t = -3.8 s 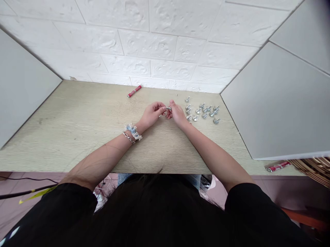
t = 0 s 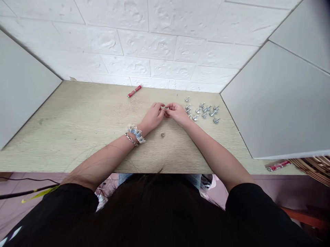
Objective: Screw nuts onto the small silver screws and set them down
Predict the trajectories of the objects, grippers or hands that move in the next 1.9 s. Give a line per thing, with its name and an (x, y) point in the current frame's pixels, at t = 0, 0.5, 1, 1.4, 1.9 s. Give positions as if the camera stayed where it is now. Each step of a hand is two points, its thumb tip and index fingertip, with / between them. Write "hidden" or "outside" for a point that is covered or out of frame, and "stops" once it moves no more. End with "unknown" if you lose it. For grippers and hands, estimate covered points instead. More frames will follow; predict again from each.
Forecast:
left hand: (163, 110)/(165, 107) (165, 112)/(168, 108) (162, 110)/(163, 113) (161, 110)/(164, 109) (177, 125)/(171, 132)
right hand: (162, 111)/(166, 108) (161, 109)/(164, 109) (165, 109)/(167, 109) (163, 115)/(164, 115) (168, 123)/(167, 124)

